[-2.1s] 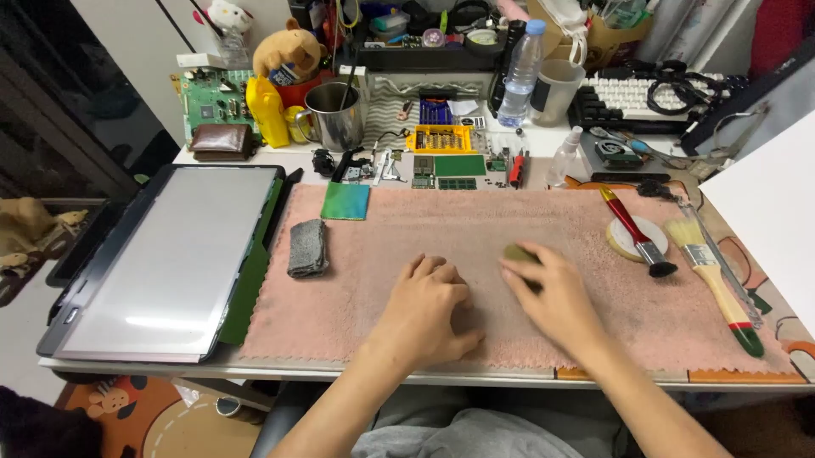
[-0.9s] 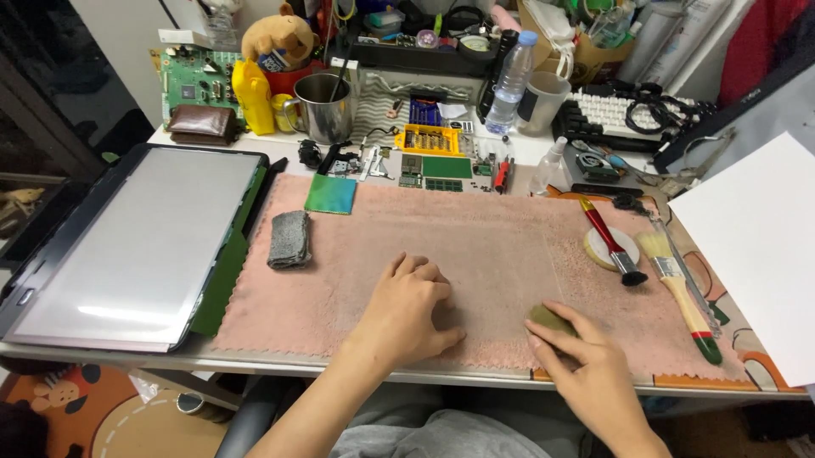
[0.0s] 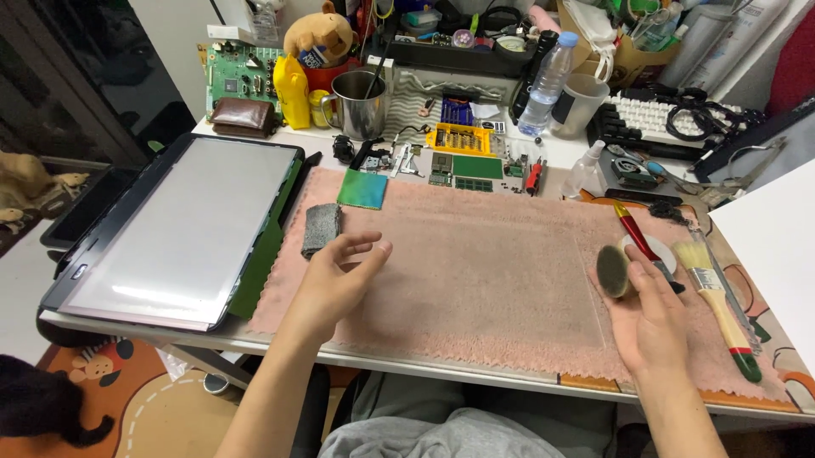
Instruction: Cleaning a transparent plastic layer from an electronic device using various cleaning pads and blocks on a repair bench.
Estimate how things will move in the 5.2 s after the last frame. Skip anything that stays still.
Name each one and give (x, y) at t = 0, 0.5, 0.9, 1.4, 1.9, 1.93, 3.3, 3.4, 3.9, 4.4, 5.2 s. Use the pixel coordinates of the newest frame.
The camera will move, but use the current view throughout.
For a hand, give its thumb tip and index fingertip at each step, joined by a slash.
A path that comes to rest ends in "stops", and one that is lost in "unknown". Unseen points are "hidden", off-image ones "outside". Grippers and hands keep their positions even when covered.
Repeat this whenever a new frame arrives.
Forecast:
translucent plastic sheet: (481, 270) (484, 277) (483, 279) (512, 252) (510, 243) (510, 241) (485, 263) (481, 262) (479, 261) (469, 261) (467, 260)
round olive and dark cleaning pad: (614, 271) (619, 272) (643, 268) (655, 268) (659, 269) (659, 269) (585, 291) (575, 290) (395, 269) (580, 288) (523, 275)
left hand: (386, 246)/(383, 239) (378, 238)/(383, 228) (371, 241)/(390, 236) (365, 242)/(379, 233) (364, 239)/(376, 230) (364, 239)/(374, 230) (375, 220)/(410, 222) (371, 222)/(407, 224) (361, 224)/(406, 224) stops
right hand: (634, 268)/(627, 254) (645, 267)/(637, 257) (673, 263)/(661, 251) (689, 270)/(666, 256) (690, 269)/(672, 258) (691, 270)/(672, 259) (569, 297)/(570, 268) (561, 298)/(560, 272) (375, 296)/(368, 262) (565, 299)/(569, 275) (504, 287)/(502, 262)

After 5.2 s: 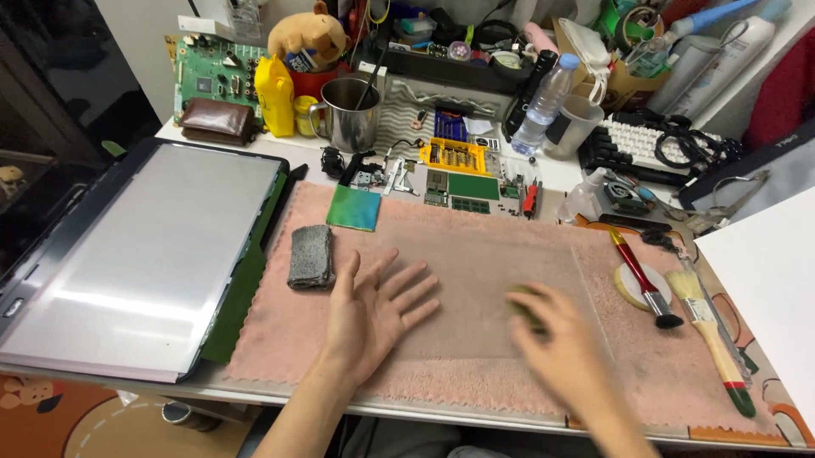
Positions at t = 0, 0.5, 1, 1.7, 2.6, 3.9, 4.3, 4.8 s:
translucent plastic sheet: (475, 295) (481, 307) (483, 301) (471, 295) (490, 299) (490, 298) (502, 293) (514, 284)
round olive and dark cleaning pad: (530, 309) (444, 296) (571, 299) (467, 277) (494, 258) (601, 246) (623, 262) (674, 274)
left hand: (358, 254)/(400, 250) (371, 252)/(405, 254) (366, 248)/(402, 244) (358, 251)/(392, 244) (379, 260)/(389, 244) (380, 256)/(388, 238) (396, 237)/(401, 223) (369, 241)/(380, 225)
right hand: (511, 322)/(506, 294) (432, 312)/(421, 291) (557, 305)/(552, 284) (459, 289)/(447, 267) (484, 266)/(474, 247) (611, 243)/(606, 221) (662, 254)/(612, 239) (736, 270)/(687, 245)

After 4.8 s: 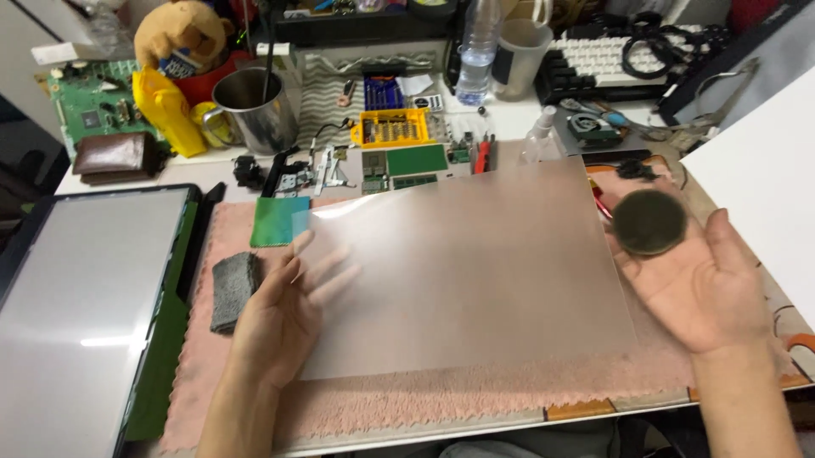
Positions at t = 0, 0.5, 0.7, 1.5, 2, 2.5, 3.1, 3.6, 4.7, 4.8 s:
translucent plastic sheet: (465, 274) (462, 260) (460, 262) (432, 283) (430, 291) (439, 280) (430, 273) (412, 271) (419, 270) (421, 272)
round olive and dark cleaning pad: (648, 223) (660, 229) (666, 230) (532, 207) (553, 334) (638, 265) (470, 246) (349, 243) (346, 243) (337, 254)
left hand: (297, 260)/(313, 234) (287, 264)/(303, 233) (289, 265)/(302, 234) (297, 261)/(314, 238) (299, 264)/(318, 245) (300, 260)/(313, 234) (297, 247)/(306, 232) (290, 308)/(304, 301) (291, 345)/(302, 348) (295, 341)/(307, 344)
right hand: (721, 206)/(659, 184) (628, 261)/(658, 193) (633, 263)/(669, 192) (539, 230)/(522, 200) (589, 380)/(542, 332) (688, 245)/(659, 222) (450, 288)/(467, 213) (340, 269)/(333, 245) (337, 261)/(327, 247) (329, 274)/(318, 263)

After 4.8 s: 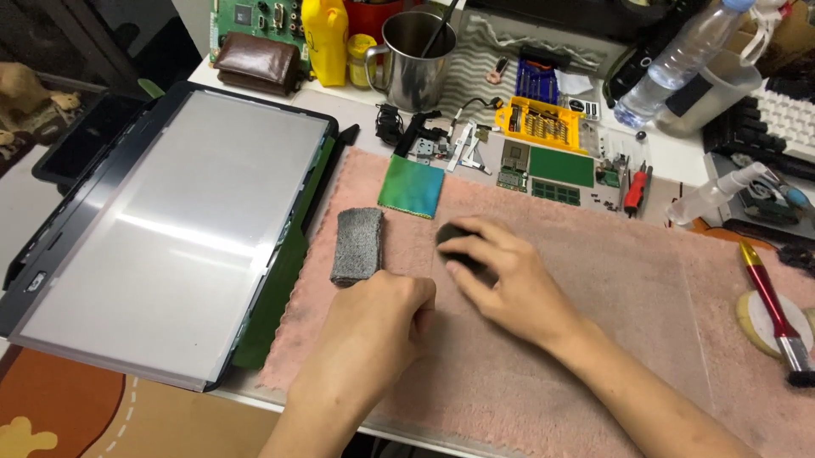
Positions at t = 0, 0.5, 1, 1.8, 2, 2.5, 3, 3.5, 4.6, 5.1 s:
round olive and dark cleaning pad: (462, 249) (445, 294) (465, 337) (465, 327) (493, 294) (479, 263) (473, 250) (511, 276) (531, 283) (527, 294)
left hand: (395, 326)/(408, 334) (399, 345)/(442, 223) (419, 343)/(439, 237) (416, 347)/(439, 240) (409, 353)/(436, 230) (411, 356)/(436, 237) (407, 350)/(438, 251) (412, 353)/(445, 298) (438, 349)/(447, 307) (436, 353)/(447, 306)
right hand: (448, 268)/(437, 251) (437, 323)/(422, 313) (461, 371)/(440, 352) (458, 359)/(438, 341) (484, 321)/(465, 304) (465, 285)/(451, 270) (463, 269)/(446, 256) (498, 299)/(481, 281) (511, 303)/(500, 284) (508, 320)/(496, 295)

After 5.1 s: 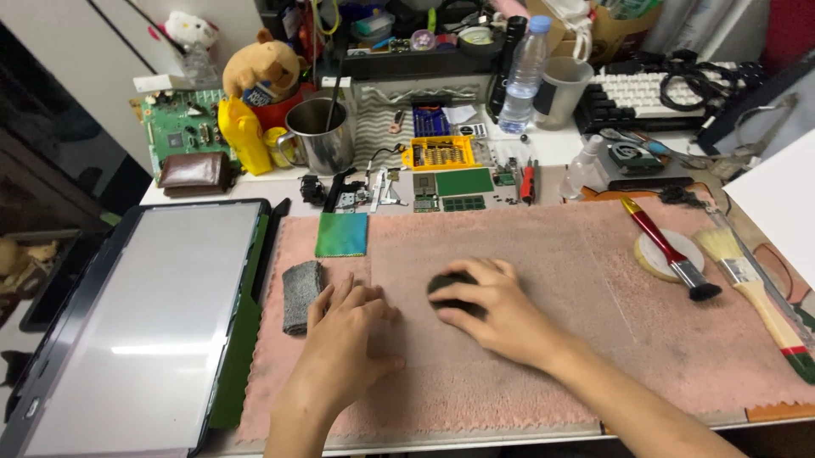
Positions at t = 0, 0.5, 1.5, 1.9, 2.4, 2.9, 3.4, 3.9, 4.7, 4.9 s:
round olive and dark cleaning pad: (453, 294) (454, 315) (474, 334) (454, 326) (449, 307) (458, 283) (495, 281) (500, 293) (492, 335) (510, 290)
left hand: (396, 370)/(394, 325) (396, 370)/(394, 326) (399, 367)/(394, 323) (403, 367)/(396, 325) (401, 368)/(394, 326) (399, 367)/(395, 324) (393, 371)/(409, 299) (409, 370)/(410, 312) (420, 365)/(410, 321) (420, 367)/(410, 322)
right hand: (443, 320)/(430, 303) (445, 341)/(431, 326) (469, 361)/(451, 345) (449, 347)/(431, 342) (445, 330)/(430, 321) (452, 303)/(439, 297) (493, 303)/(477, 294) (497, 316)/(481, 306) (496, 362)/(474, 355) (508, 312)/(491, 303)

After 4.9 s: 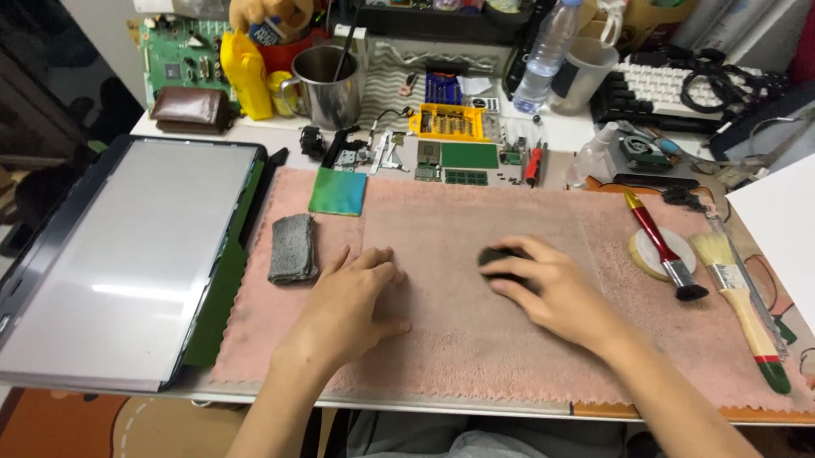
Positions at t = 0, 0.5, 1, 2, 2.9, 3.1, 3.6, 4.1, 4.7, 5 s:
round olive and dark cleaning pad: (502, 265) (490, 232) (493, 228) (513, 263) (543, 282) (584, 310) (571, 268) (570, 236) (414, 225) (384, 218)
left hand: (402, 329)/(398, 285) (403, 330)/(398, 282) (401, 328)/(399, 286) (402, 327)/(400, 281) (401, 327)/(401, 284) (404, 330)/(400, 288) (403, 330)/(402, 286) (405, 334)/(403, 286) (414, 328)/(407, 284) (418, 325)/(407, 284)
right hand: (497, 286)/(481, 275) (482, 251)/(467, 240) (487, 245)/(474, 235) (507, 284)/(493, 273) (535, 304)/(517, 290) (583, 337)/(562, 321) (567, 290)/(550, 277) (563, 256)/(550, 244) (410, 242)/(397, 235) (383, 234)/(371, 231)

